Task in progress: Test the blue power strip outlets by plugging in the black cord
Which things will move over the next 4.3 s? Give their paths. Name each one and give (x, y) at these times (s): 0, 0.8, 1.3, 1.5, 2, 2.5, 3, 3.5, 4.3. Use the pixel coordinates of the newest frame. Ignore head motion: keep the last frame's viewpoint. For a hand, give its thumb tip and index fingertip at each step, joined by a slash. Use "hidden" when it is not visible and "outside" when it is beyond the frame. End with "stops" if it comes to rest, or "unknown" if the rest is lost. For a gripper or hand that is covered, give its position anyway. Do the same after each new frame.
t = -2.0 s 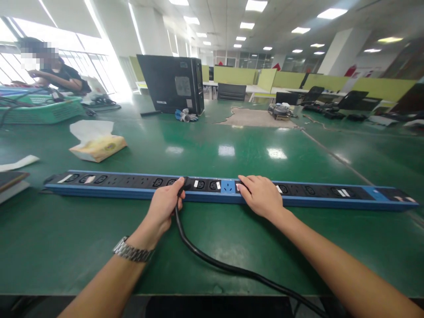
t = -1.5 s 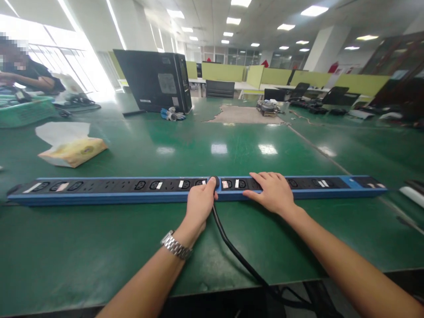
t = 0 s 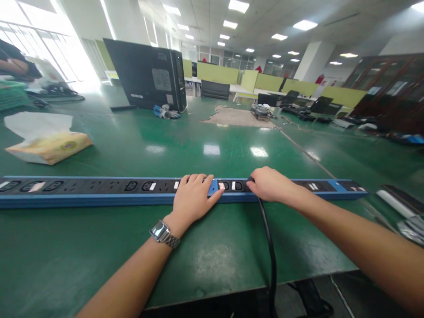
black power cord with plug: (270, 243) (284, 246) (277, 241) (284, 241) (291, 238) (285, 241) (282, 241) (345, 223) (352, 246)
right hand: (251, 183)/(255, 187) (249, 182)/(253, 188) (250, 180)/(255, 187) (253, 181)/(258, 185) (254, 178)/(257, 185) (248, 180)/(252, 184) (263, 171)/(267, 177) (310, 150)/(315, 164) (300, 183)/(309, 195)

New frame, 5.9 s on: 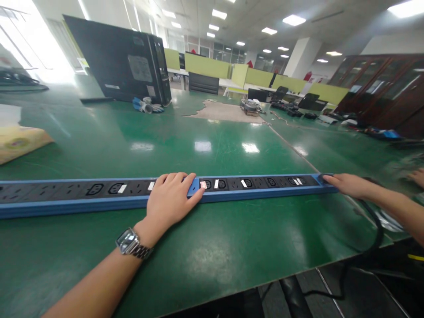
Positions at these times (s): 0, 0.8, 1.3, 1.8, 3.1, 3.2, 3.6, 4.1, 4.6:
black power cord with plug: (380, 234) (352, 237) (333, 239) (286, 238) (228, 240) (227, 241) (163, 268) (135, 274) (197, 266)
left hand: (203, 187)/(196, 175) (202, 187)/(194, 177) (201, 188)/(192, 178) (203, 197)/(193, 176) (174, 200)/(170, 186) (175, 196)/(176, 201) (121, 140)/(143, 174) (128, 182)/(115, 210) (172, 176)/(167, 208)

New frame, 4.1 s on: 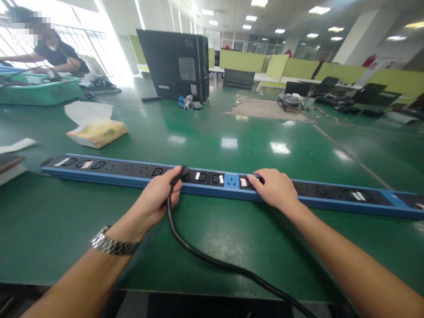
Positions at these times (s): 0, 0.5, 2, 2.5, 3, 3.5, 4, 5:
black power cord with plug: (195, 252) (252, 260) (322, 258) (413, 250) (413, 281) outside outside outside
left hand: (187, 171)/(178, 194) (226, 171)/(221, 200) (286, 182)/(290, 201) (260, 179)/(252, 177) (261, 179)/(252, 176) (262, 179)/(252, 179) (261, 179)/(252, 177) (205, 187)/(198, 166)
right hand: (249, 177)/(253, 180) (297, 188)/(299, 179) (278, 176)/(280, 185) (335, 155)/(332, 161) (327, 186)/(336, 188) unknown

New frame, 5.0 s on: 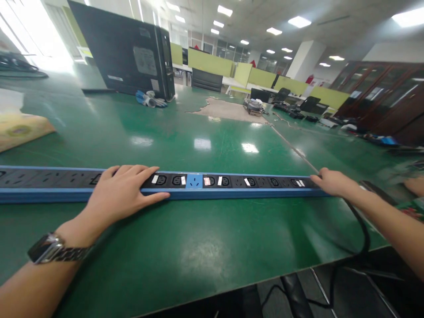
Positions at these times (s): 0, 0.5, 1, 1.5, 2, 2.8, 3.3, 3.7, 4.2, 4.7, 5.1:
black power cord with plug: (366, 235) (362, 231) (323, 234) (284, 231) (283, 232) (270, 240) (247, 239) (217, 246) (150, 256) (171, 264) (210, 251)
left hand: (163, 192)/(156, 169) (167, 193)/(157, 169) (167, 193)/(158, 170) (168, 193)/(157, 171) (168, 193)/(157, 171) (246, 189)/(254, 192) (220, 159)/(229, 177) (199, 177)/(199, 197) (127, 176)/(117, 198) (163, 168)/(159, 193) (195, 176)/(192, 197)
right hand: (311, 175)/(319, 179) (297, 169)/(304, 175) (266, 170)/(275, 176) (233, 172)/(243, 177) (232, 173)/(241, 175) (219, 174)/(238, 186) (236, 163)/(240, 171) (236, 166)/(242, 176) stops

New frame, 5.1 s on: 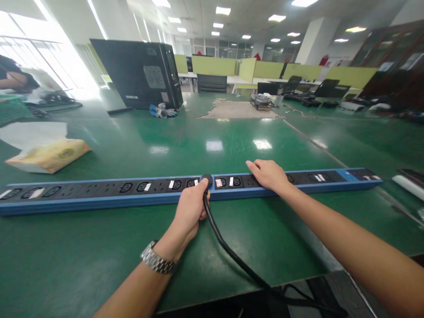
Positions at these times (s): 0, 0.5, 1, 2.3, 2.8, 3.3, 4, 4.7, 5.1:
black power cord with plug: (227, 248) (264, 243) (278, 241) (363, 238) (362, 233) (396, 231) (422, 232) (409, 232) (368, 237)
left hand: (207, 177)/(206, 197) (253, 174)/(257, 193) (262, 179)/(266, 195) (224, 175)/(214, 180) stops
right hand: (247, 161)/(254, 173) (265, 146)/(259, 160) (251, 176)/(252, 176) (305, 170)/(302, 170) (314, 163)/(309, 164) (346, 170)/(342, 168) (353, 169)/(348, 171) (345, 169)/(341, 169) (314, 167)/(311, 169)

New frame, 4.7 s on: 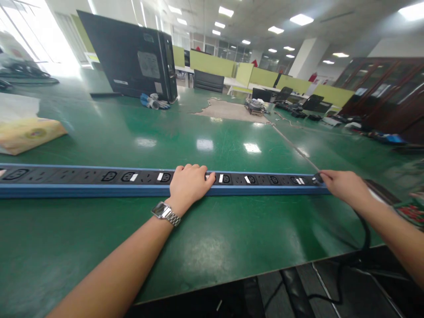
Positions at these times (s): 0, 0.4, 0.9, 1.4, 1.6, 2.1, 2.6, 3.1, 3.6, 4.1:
black power cord with plug: (367, 234) (336, 236) (330, 225) (286, 232) (277, 231) (274, 230) (210, 239) (209, 224) (165, 250) (220, 240)
left hand: (215, 173)/(205, 178) (214, 173)/(205, 178) (215, 173)/(205, 178) (214, 174)/(205, 177) (212, 172)/(211, 172) (245, 176)/(252, 185) (193, 165)/(194, 184) (150, 157)/(160, 176) (147, 169)/(143, 186) (203, 172)/(197, 191)
right hand: (322, 177)/(319, 177) (297, 173)/(295, 175) (280, 160)/(277, 163) (247, 169)/(248, 172) (241, 171)/(242, 174) (244, 168)/(238, 177) (246, 173)/(247, 176) stops

